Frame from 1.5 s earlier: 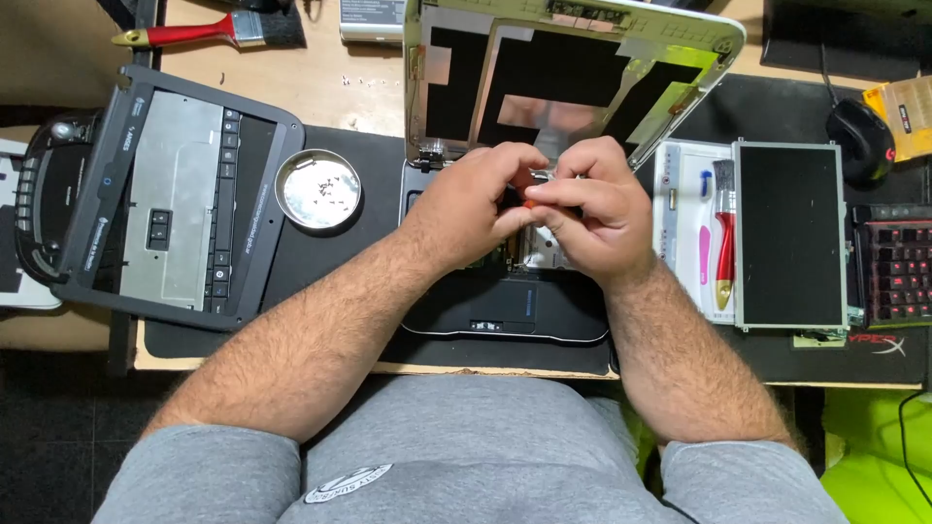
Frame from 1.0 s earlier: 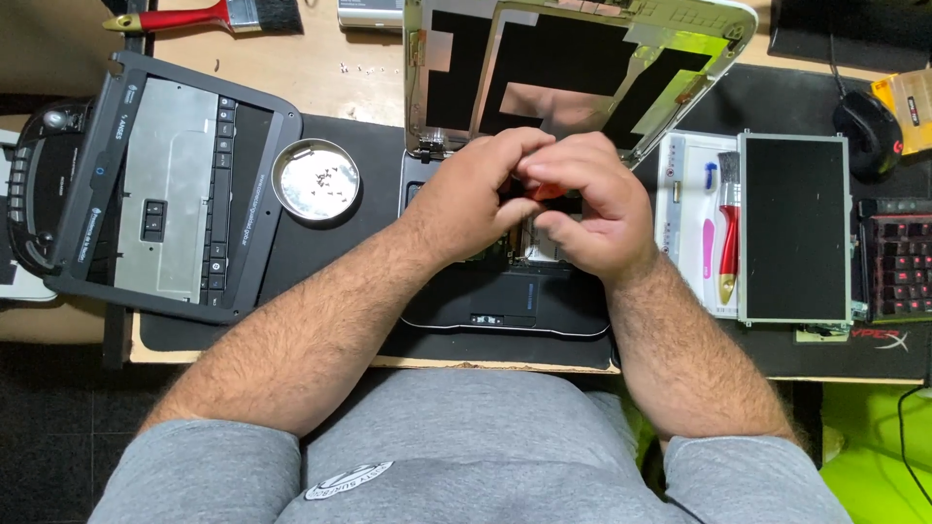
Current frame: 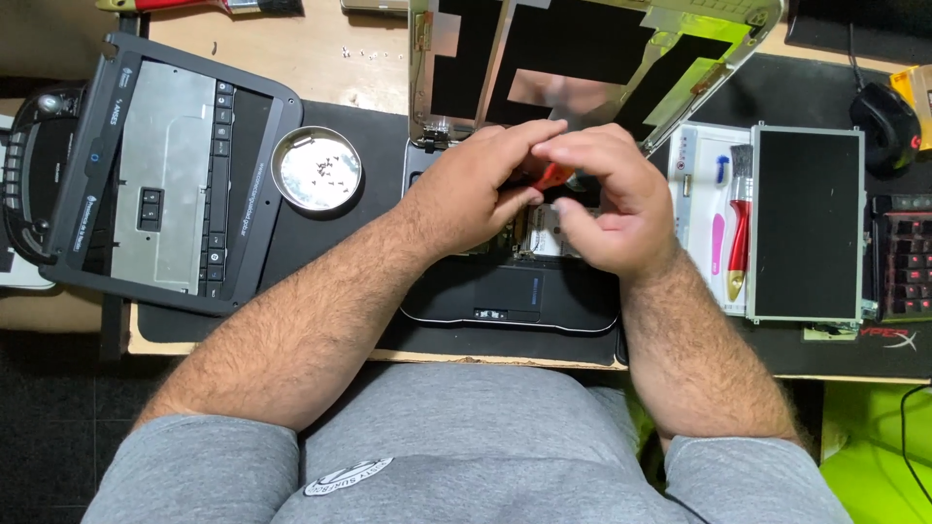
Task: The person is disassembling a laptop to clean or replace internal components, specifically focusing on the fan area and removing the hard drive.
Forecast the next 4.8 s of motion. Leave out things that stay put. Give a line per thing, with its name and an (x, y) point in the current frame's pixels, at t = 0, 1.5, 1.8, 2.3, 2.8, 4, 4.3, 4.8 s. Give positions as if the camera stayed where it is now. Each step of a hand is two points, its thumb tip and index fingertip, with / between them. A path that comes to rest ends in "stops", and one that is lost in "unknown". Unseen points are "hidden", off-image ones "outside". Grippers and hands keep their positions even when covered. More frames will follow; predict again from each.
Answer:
left hand: (543, 197)/(563, 121) (537, 192)/(566, 120) (539, 207)/(559, 118) (533, 192)/(551, 112) (500, 185)/(498, 178) (501, 197)/(497, 188) stops
right hand: (548, 196)/(550, 154) (560, 177)/(538, 163) (535, 189)/(542, 158) (538, 185)/(545, 138) (543, 183)/(544, 137) (547, 186)/(546, 141) (533, 194)/(528, 148) (538, 192)/(532, 146)

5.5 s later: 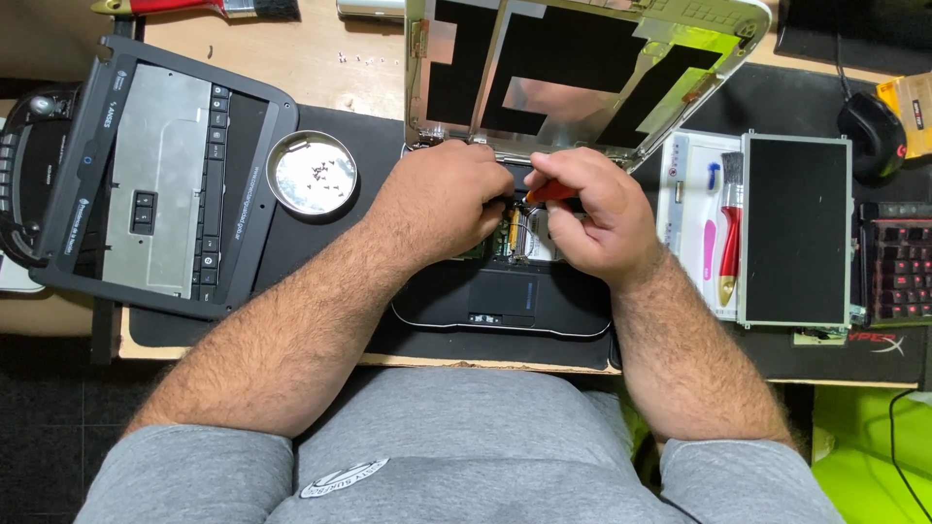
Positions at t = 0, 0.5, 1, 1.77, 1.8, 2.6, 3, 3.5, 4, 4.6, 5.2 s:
orange-red screwdriver: (543, 194) (545, 194) (543, 195) (545, 197) (545, 197) (551, 193) (552, 191) (550, 195) (531, 241) (522, 251) (533, 259)
left hand: (501, 205)/(495, 198) (501, 206)/(495, 199) (504, 204)/(495, 198) (501, 199)/(496, 196) (501, 200)/(496, 196) (500, 204)/(497, 193) (499, 206)/(495, 193) (499, 206)/(495, 194) (497, 208)/(494, 200) (498, 209)/(495, 200) (506, 234)/(502, 221)
right hand: (546, 194)/(531, 160) (552, 195)/(535, 161) (548, 193)/(527, 163) (530, 196)/(524, 166) (529, 196)/(525, 169) (541, 187)/(539, 158) (546, 187)/(543, 157) (550, 195)/(539, 176) (531, 238)/(514, 233) (522, 251)/(510, 254) (523, 258)/(494, 252)

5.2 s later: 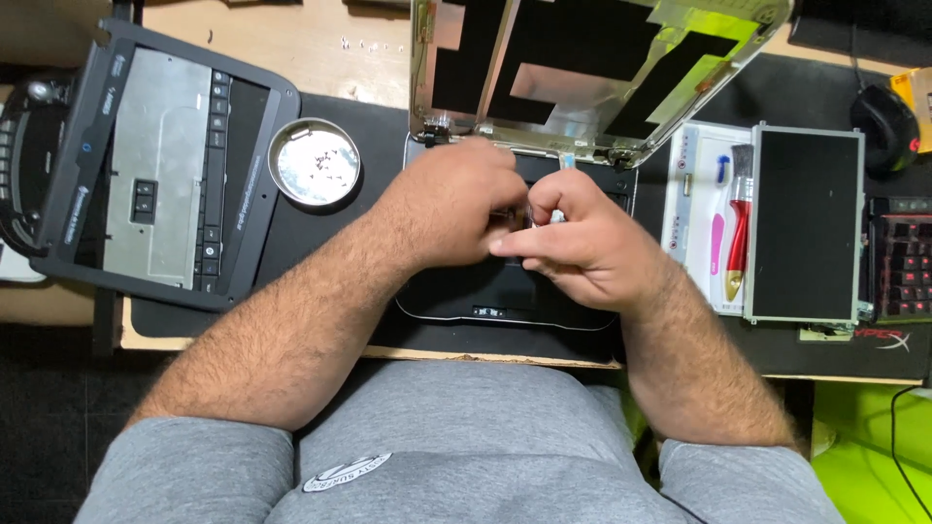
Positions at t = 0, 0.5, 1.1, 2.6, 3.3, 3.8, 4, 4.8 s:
left hand: (511, 227)/(507, 213) (540, 275)/(545, 256) (553, 264)/(533, 241) (544, 266)/(565, 220) (551, 277)/(562, 216) (547, 269)/(578, 198) (535, 252)/(581, 187) (538, 262)/(578, 181)
right hand: (530, 251)/(499, 244) (532, 270)/(554, 256) (550, 293)/(529, 239) (526, 270)/(533, 250) (524, 273)/(534, 254) (529, 270)/(539, 248) (536, 260)/(540, 255) (525, 255)/(537, 246)

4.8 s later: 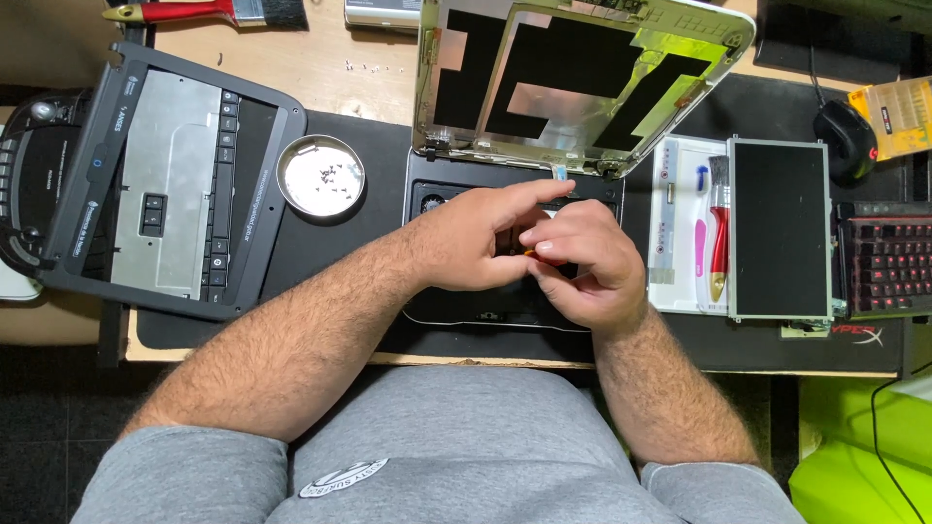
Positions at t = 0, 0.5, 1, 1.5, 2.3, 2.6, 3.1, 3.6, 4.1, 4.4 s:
orange-red screwdriver: (532, 253) (544, 253) (548, 240) (555, 241) (557, 243) (569, 234) (576, 213) (551, 205) (597, 206) (655, 209)
left hand: (534, 267)/(569, 190) (533, 260)/(571, 188) (512, 230)/(548, 174) (499, 253)/(506, 241) (514, 251)/(515, 246) (395, 177)/(394, 180) (347, 166)/(326, 165) (473, 228)/(467, 209) (479, 232)/(473, 216) (476, 234)/(470, 219)
right hand: (523, 260)/(534, 250) (526, 255)/(539, 240) (539, 245)/(557, 215) (545, 242)/(564, 218) (561, 246)/(587, 226) (582, 234)/(605, 214) (584, 216)/(607, 198) (549, 210)/(563, 190) (598, 209)/(622, 193) (650, 199)/(687, 188)

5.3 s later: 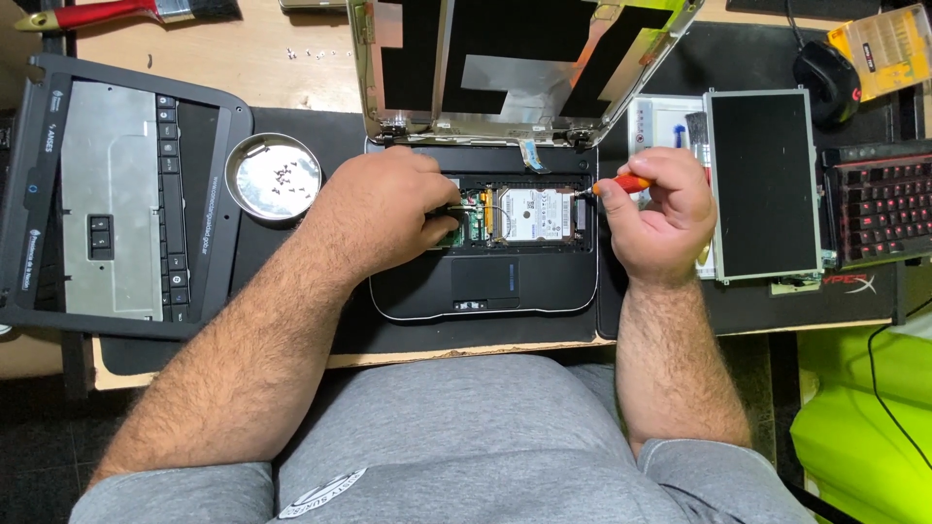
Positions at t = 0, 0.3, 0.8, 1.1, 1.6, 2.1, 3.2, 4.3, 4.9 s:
left hand: (448, 225)/(443, 205) (448, 226)/(443, 206) (449, 226)/(443, 207) (448, 227)/(441, 208) (448, 227)/(442, 206) (447, 229)/(442, 207) (526, 252)/(529, 224) stops
right hand: (599, 177)/(635, 160) (584, 199)/(610, 185) (604, 182)/(630, 173) (601, 183)/(626, 169) (602, 182)/(627, 167) (602, 183)/(628, 167) (613, 175)/(623, 155) (623, 173)/(627, 145) (602, 172)/(627, 143)

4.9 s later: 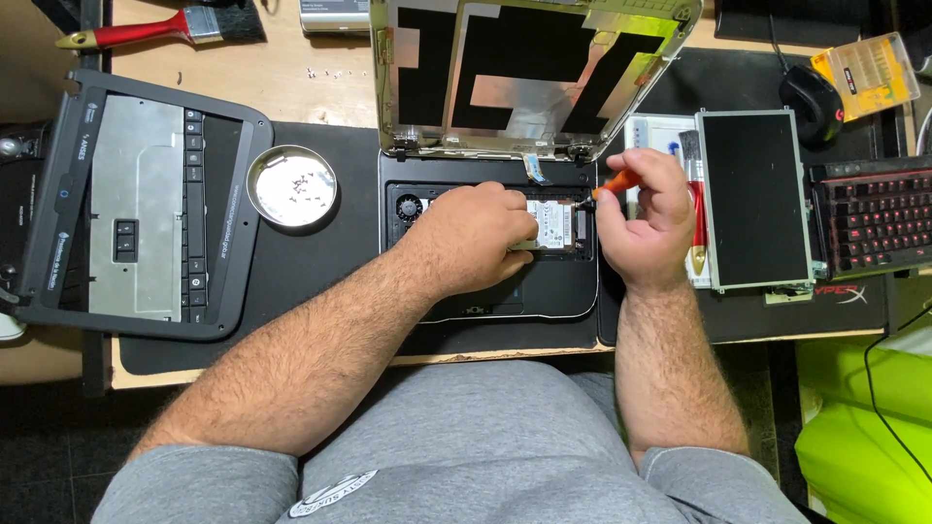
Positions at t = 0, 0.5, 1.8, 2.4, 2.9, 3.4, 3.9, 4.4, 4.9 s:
orange-red screwdriver: (613, 185) (615, 185) (625, 189) (595, 212) (606, 204) (637, 218) (618, 237) (614, 239) (611, 242)
left hand: (525, 260)/(526, 235) (526, 261)/(527, 236) (525, 261)/(528, 236) (534, 236)/(534, 220) (358, 172)/(348, 179) (370, 205)/(353, 180) (538, 263)/(544, 238) stops
right hand: (601, 184)/(624, 156) (605, 180)/(639, 151) (620, 183)/(637, 157) (595, 215)/(634, 197) (603, 203)/(644, 191) (631, 206)/(657, 196) (609, 227)/(629, 214) (602, 228)/(621, 219) (619, 243)/(623, 224)

